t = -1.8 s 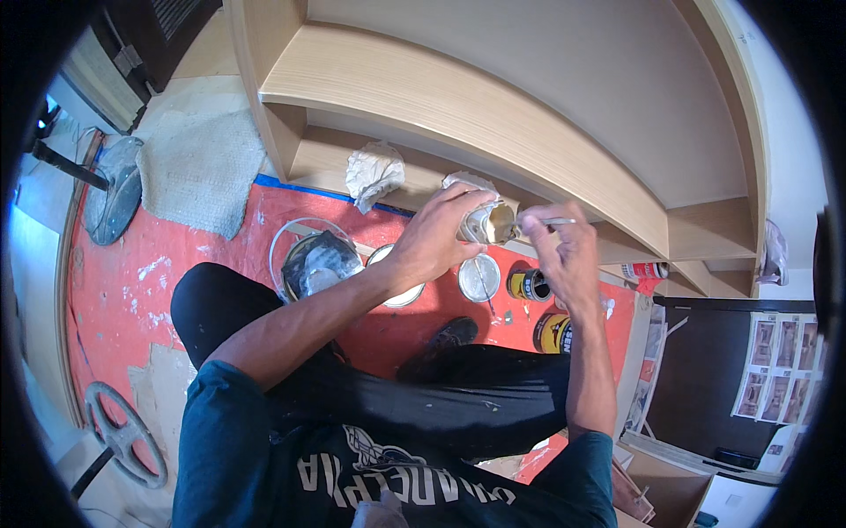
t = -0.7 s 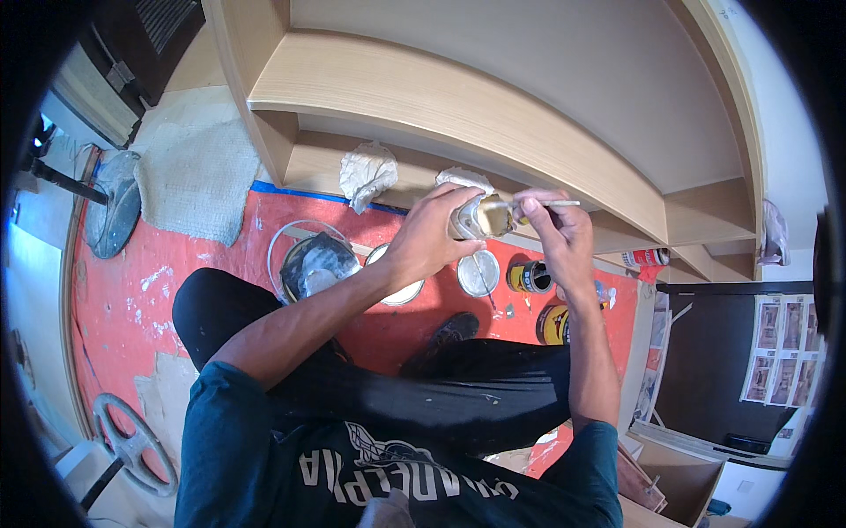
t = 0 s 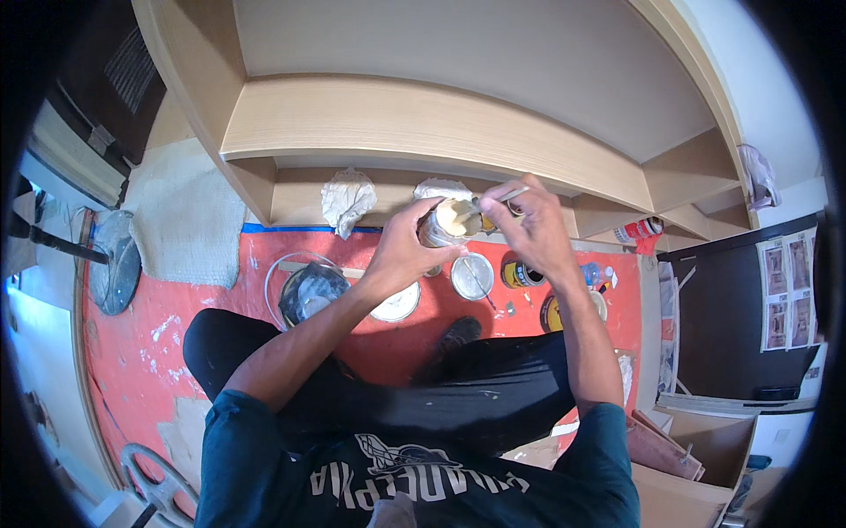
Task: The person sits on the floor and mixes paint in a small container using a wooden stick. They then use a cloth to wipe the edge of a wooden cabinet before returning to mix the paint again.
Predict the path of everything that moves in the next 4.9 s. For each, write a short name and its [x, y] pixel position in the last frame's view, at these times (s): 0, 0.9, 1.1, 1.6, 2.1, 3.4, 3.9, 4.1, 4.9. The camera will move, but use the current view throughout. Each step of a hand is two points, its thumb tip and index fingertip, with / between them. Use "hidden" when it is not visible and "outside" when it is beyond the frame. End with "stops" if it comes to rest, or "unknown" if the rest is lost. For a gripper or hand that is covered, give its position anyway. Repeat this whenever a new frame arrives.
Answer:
wooden stirring stick: [492, 205] [463, 194] [467, 193] [490, 205] [486, 198] [499, 193] [515, 189] [504, 195] [524, 188]
left hand: [464, 256]/[450, 203] [458, 252]/[455, 209] [456, 253]/[455, 208] [460, 250]/[452, 198] [449, 247]/[449, 193] [456, 240]/[449, 190] [457, 242]/[450, 190] [460, 246]/[454, 194] [461, 248]/[460, 195]
right hand: [486, 205]/[486, 201] [458, 200]/[461, 197] [460, 196]/[465, 192] [484, 204]/[483, 204] [470, 205]/[470, 203] [507, 192]/[508, 185] [539, 186]/[538, 177] [522, 193]/[520, 185] [543, 174]/[541, 173]

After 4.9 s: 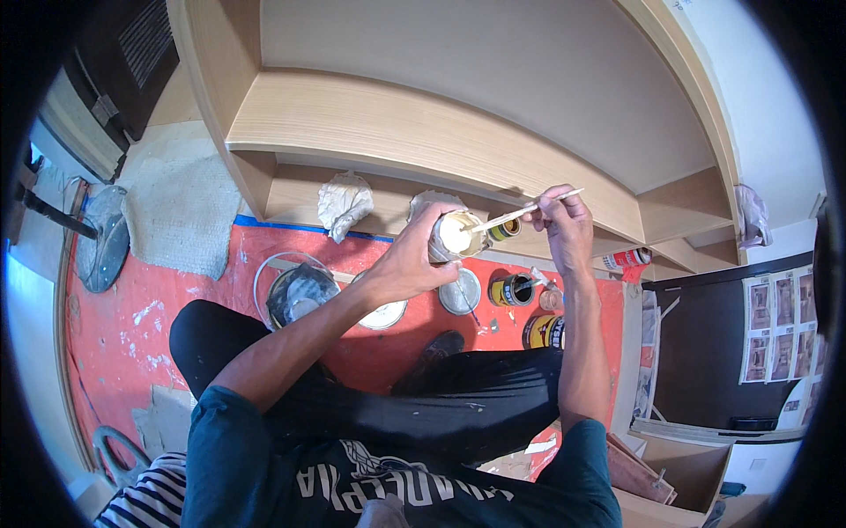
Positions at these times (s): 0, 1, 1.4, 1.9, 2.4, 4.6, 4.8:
small cup of cream paint: [456, 235] [462, 233] [463, 231] [460, 225] [457, 225] [390, 190] [394, 189]
wooden stirring stick: [524, 211] [541, 213] [538, 214] [527, 206] [530, 207] [560, 188] [562, 190]
left hand: [457, 265]/[461, 212] [466, 260]/[462, 207] [469, 258]/[461, 205] [471, 252]/[451, 200] [470, 254]/[451, 201] [421, 207]/[375, 177] [422, 206]/[376, 175]
right hand: [544, 199]/[542, 198] [558, 194]/[556, 199] [558, 197]/[556, 202] [548, 199]/[552, 191] [551, 200]/[556, 193] [589, 180]/[577, 183] [590, 182]/[578, 184]

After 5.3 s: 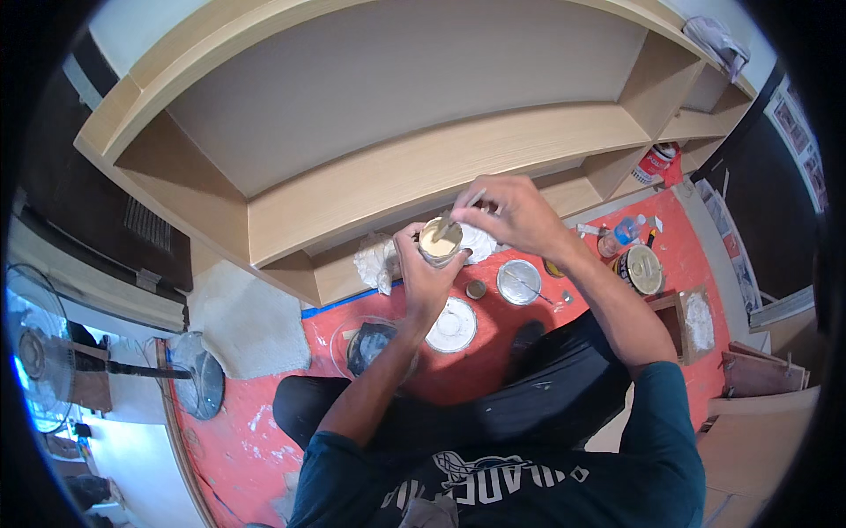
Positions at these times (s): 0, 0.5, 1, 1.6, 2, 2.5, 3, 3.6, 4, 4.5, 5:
small cup of cream paint: [439, 240] [460, 236] [462, 234] [463, 233] [468, 233] [464, 233] [436, 273] [475, 253] [477, 240] [490, 232] [486, 233]
wooden stirring stick: [459, 213] [469, 204] [459, 213] [466, 202] [473, 205] [456, 220] [415, 282] [460, 257] [462, 245] [474, 236] [470, 237]
thin metal spatula blade: hidden hidden hidden hidden hidden hidden [523, 228] [519, 237] [538, 208] stops
left hand: [463, 250]/[422, 226] [474, 254]/[444, 218] [469, 252]/[443, 215] [469, 253]/[446, 217] [473, 254]/[448, 216] [482, 248]/[446, 213] [459, 287]/[435, 255] [492, 264]/[474, 239] [494, 249]/[474, 227] [505, 243]/[484, 219] [501, 244]/[481, 219]
right hand: [462, 210]/[465, 207] [463, 210]/[471, 203] [450, 210]/[462, 201] [454, 201]/[469, 197] [461, 206]/[473, 201] [449, 235]/[447, 222] [533, 226]/[536, 228] [520, 235]/[520, 234] [543, 208]/[544, 209] [534, 206]/[530, 199] [537, 202]/[532, 197]

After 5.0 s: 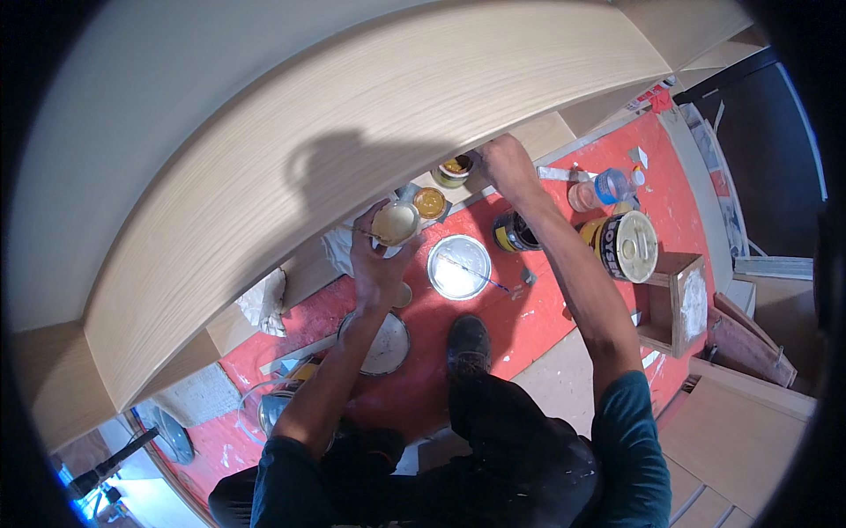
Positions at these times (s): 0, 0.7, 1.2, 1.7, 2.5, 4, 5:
small cup of cream paint: [395, 224] [421, 190] [436, 178] stops
wooden stirring stick: [371, 236] [402, 197] hidden hidden [418, 185] stops
thin metal spatula blade: [469, 158] [491, 147] [468, 161] [461, 165] [463, 165] [450, 168] [447, 176]
left hand: [422, 239]/[385, 203] [440, 202]/[414, 168] [455, 196]/[431, 162] stops
right hand: [476, 156]/[467, 148] [488, 144]/[488, 142] [483, 165]/[481, 156] [477, 173]/[476, 165] [478, 172]/[480, 164] [471, 181]/[470, 169] [474, 187]/[465, 174]

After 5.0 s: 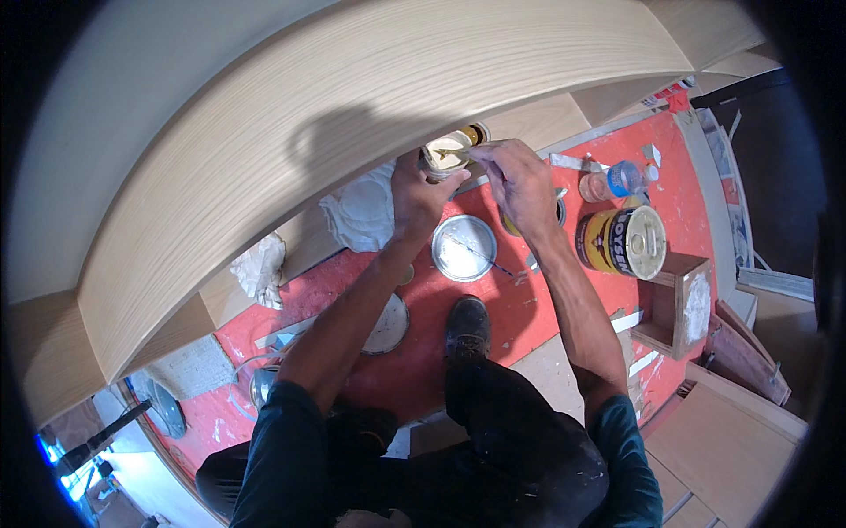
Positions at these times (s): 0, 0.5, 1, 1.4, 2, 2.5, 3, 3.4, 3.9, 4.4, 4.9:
thin metal spatula blade: [457, 152] [458, 151] [456, 147] [456, 148] [456, 149] [478, 135] [471, 146] [476, 139] [470, 141] stops
right hand: [485, 165]/[476, 151] [485, 164]/[476, 151] [486, 163]/[474, 148] [484, 167]/[473, 150] [486, 164]/[476, 150] [503, 143]/[500, 134] [496, 156]/[489, 143] [506, 150]/[502, 137] [500, 148]/[496, 137] stops

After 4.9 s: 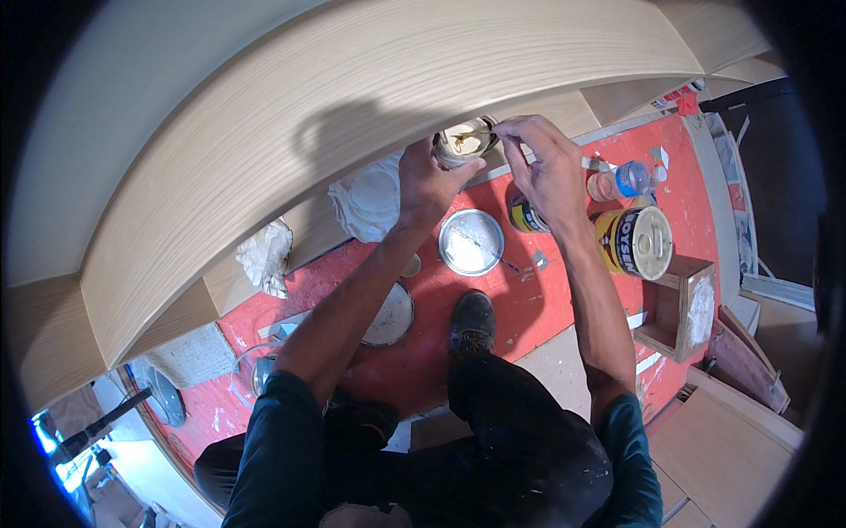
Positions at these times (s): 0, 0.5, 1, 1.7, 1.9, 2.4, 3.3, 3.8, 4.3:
thin metal spatula blade: [477, 132] [491, 128] [483, 134] [480, 137] [478, 137] [497, 125] [490, 129] [504, 136] [509, 125]
right hand: [506, 139]/[503, 127] [522, 134]/[517, 121] [508, 147]/[502, 133] [511, 153]/[500, 139] [512, 149]/[504, 135] [528, 130]/[520, 116] [529, 130]/[519, 118] [538, 137]/[527, 129] [540, 122]/[532, 112]

